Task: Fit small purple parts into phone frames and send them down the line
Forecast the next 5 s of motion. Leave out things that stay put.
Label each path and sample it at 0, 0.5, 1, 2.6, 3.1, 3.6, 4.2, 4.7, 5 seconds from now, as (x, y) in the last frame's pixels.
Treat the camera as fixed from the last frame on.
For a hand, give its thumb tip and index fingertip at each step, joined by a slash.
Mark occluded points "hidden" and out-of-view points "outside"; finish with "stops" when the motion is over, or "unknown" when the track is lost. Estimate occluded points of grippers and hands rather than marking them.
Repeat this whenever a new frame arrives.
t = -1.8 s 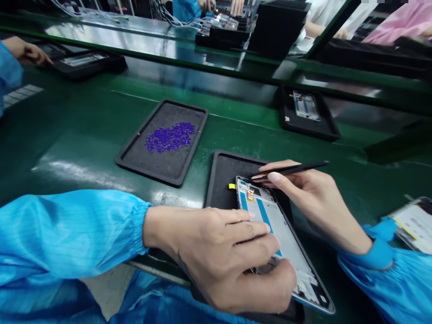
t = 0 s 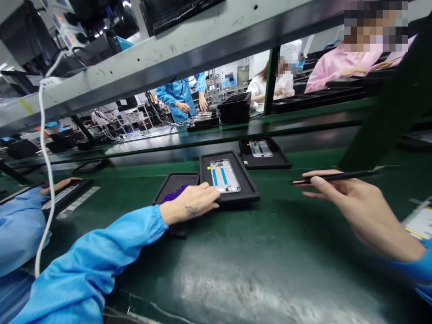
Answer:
black tweezers: (334, 177) (332, 193) (321, 203) hidden hidden hidden (267, 205) (258, 206) (258, 207)
black phone tray: (227, 178) (206, 155) (194, 156) stops
silver phone frame: (223, 176) (204, 156) (194, 155) stops
black phone tray: (263, 153) (263, 153) (258, 154) (254, 266) stops
silver phone frame: (260, 148) (260, 148) (255, 150) (231, 236) stops
left hand: (217, 205)/(212, 200) (199, 169)/(198, 164) (246, 171)/(247, 165) (179, 197)/(179, 197) (183, 199)/(182, 200) (202, 201)/(201, 207) (234, 220)/(239, 220) stops
right hand: (305, 176)/(302, 176) (306, 191)/(297, 195) (303, 202)/(292, 206) unknown

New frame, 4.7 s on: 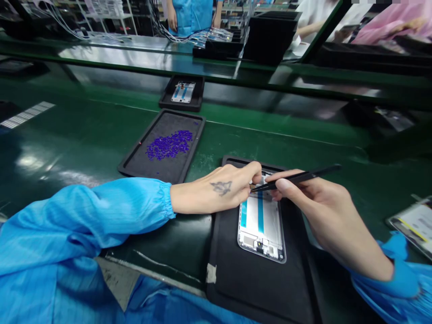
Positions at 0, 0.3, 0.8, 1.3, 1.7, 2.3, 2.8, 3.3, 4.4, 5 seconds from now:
black tweezers: (296, 178) (296, 179) (316, 170) (293, 157) (304, 162) (292, 172) (291, 174) (294, 174) stops
silver phone frame: (261, 218) (261, 218) (261, 218) (263, 212) (279, 234) (280, 235) (281, 236) (280, 236) (279, 236) (283, 237)
small purple part: (251, 189) (251, 190) (265, 181) (259, 168) (261, 176) (253, 183) stops
left hand: (248, 189)/(259, 187) (247, 188)/(259, 186) (257, 204)/(259, 195) (252, 251)/(254, 222) (262, 276)/(266, 257) (266, 283)/(273, 269) (266, 283)/(272, 269) (273, 286)/(273, 269) (272, 287)/(273, 269) (268, 281)/(273, 261)
right hand: (273, 178)/(274, 194) (273, 178)/(271, 192) (292, 167)/(284, 173) (274, 158)/(274, 161) (285, 160)/(281, 164) (272, 173)/(267, 178) (271, 176)/(266, 180) (273, 174)/(263, 182) (272, 175)/(264, 183) (273, 173)/(263, 177)

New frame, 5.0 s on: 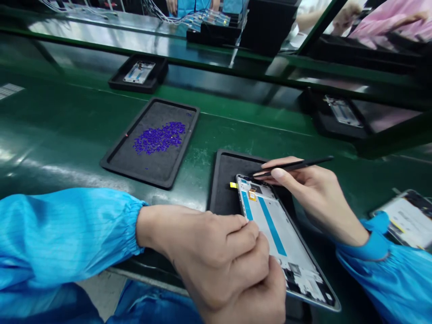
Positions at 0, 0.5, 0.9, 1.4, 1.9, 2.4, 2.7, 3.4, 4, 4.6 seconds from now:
black tweezers: (292, 167) (290, 167) (289, 169) (297, 165) (348, 162) (406, 212) (367, 249) (329, 249) (431, 213) (310, 169)
black phone tray: (258, 229) (258, 229) (258, 229) (258, 229) (250, 232) (233, 110) (223, 92) (208, 90) stops
silver phone frame: (281, 238) (284, 237) (281, 237) (254, 227) (234, 211) (225, 106) (218, 89) (208, 88) stops
black phone tray: (336, 115) (336, 115) (336, 115) (336, 115) (336, 115) (336, 115) (336, 115) (325, 107) (267, 209) (255, 238)
silver phone frame: (342, 112) (342, 112) (342, 112) (342, 112) (342, 112) (342, 112) (342, 112) outside (292, 198) (272, 226)
left hand: (263, 282)/(268, 261) (267, 283)/(265, 255) (262, 284)/(268, 262) (252, 277)/(250, 262) (225, 283)/(219, 280) (223, 131)/(223, 124) (218, 112)/(219, 104) (297, 124)/(300, 117) (227, 253)/(216, 242) (246, 254)/(240, 250)
right hand: (269, 167)/(259, 171) (268, 167)/(259, 170) (269, 169)/(259, 172) (276, 166)/(264, 166) (344, 156)/(304, 154) (393, 209)/(338, 192) (354, 246)/(311, 233) (315, 250)/(288, 239) (376, 196)/(350, 187) (289, 163)/(280, 159)

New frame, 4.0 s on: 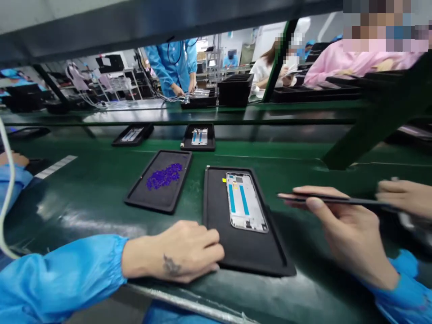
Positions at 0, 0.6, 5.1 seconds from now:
black tweezers: (334, 200) (268, 184) hidden
black phone tray: (243, 219) (241, 246) (241, 246)
silver phone frame: (244, 202) (245, 228) (239, 248)
left hand: (218, 262)/(210, 255) (234, 262)/(231, 261) (156, 182)/(157, 183)
right hand: (302, 194)/(293, 192) (252, 181)/(249, 180) unknown

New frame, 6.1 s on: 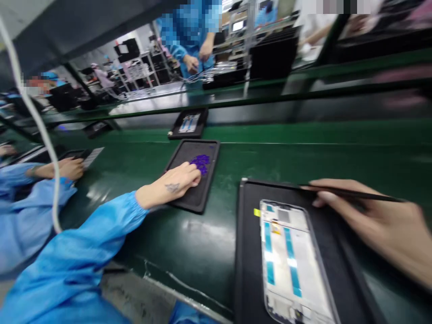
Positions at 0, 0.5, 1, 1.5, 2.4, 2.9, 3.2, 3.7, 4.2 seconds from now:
black tweezers: (351, 193) (375, 193) (402, 182) (375, 185) (354, 200) (350, 200) (354, 201) (336, 180) (318, 188)
silver phone frame: (294, 263) (294, 263) (294, 263) (294, 263) (294, 263) (294, 263) (294, 263) (294, 263) (302, 268)
small purple part: hidden (241, 196) (281, 188) (279, 187) (281, 200) (280, 200) (281, 200) (293, 192) (276, 203)
left hand: (197, 181)/(195, 186) (238, 194)/(238, 198) (280, 187)/(278, 185) (279, 186)/(277, 183) (288, 202)/(277, 197) (283, 201)/(276, 198) (282, 200)/(278, 195) outside/(318, 322) outside
right hand: (322, 193)/(315, 188) (331, 184)/(318, 177) (357, 175)/(332, 171) (346, 179)/(323, 176) (319, 194)/(303, 197) (314, 194)/(300, 196) (315, 195)/(305, 200) (313, 175)/(307, 182) (295, 188)/(294, 193)

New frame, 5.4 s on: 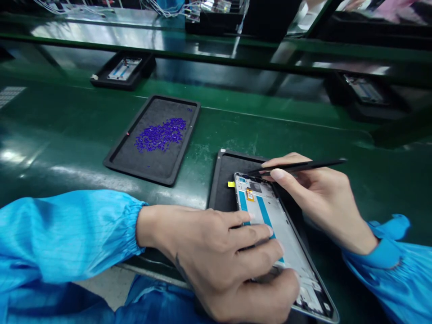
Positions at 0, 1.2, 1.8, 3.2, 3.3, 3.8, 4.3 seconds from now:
black tweezers: (297, 167) (293, 165) (294, 162) (338, 159) (357, 159) outside (427, 259)
black phone tray: (257, 234) (257, 234) (257, 234) (257, 234) (256, 232) (251, 133) (238, 83)
silver phone frame: (278, 241) (278, 240) (283, 241) (261, 236) (256, 233) (253, 128) (240, 78)
left hand: (272, 303)/(275, 289) (270, 298)/(283, 268) (287, 319)/(292, 266) (240, 313)/(251, 285) (225, 302)/(231, 289) (233, 164)/(225, 157) (232, 105)/(233, 96)
right hand: (269, 168)/(262, 172) (269, 166)/(259, 172) (271, 164)/(261, 169) (314, 153)/(291, 157) (337, 153)/(306, 156) outside/(371, 178) (396, 246)/(347, 232)

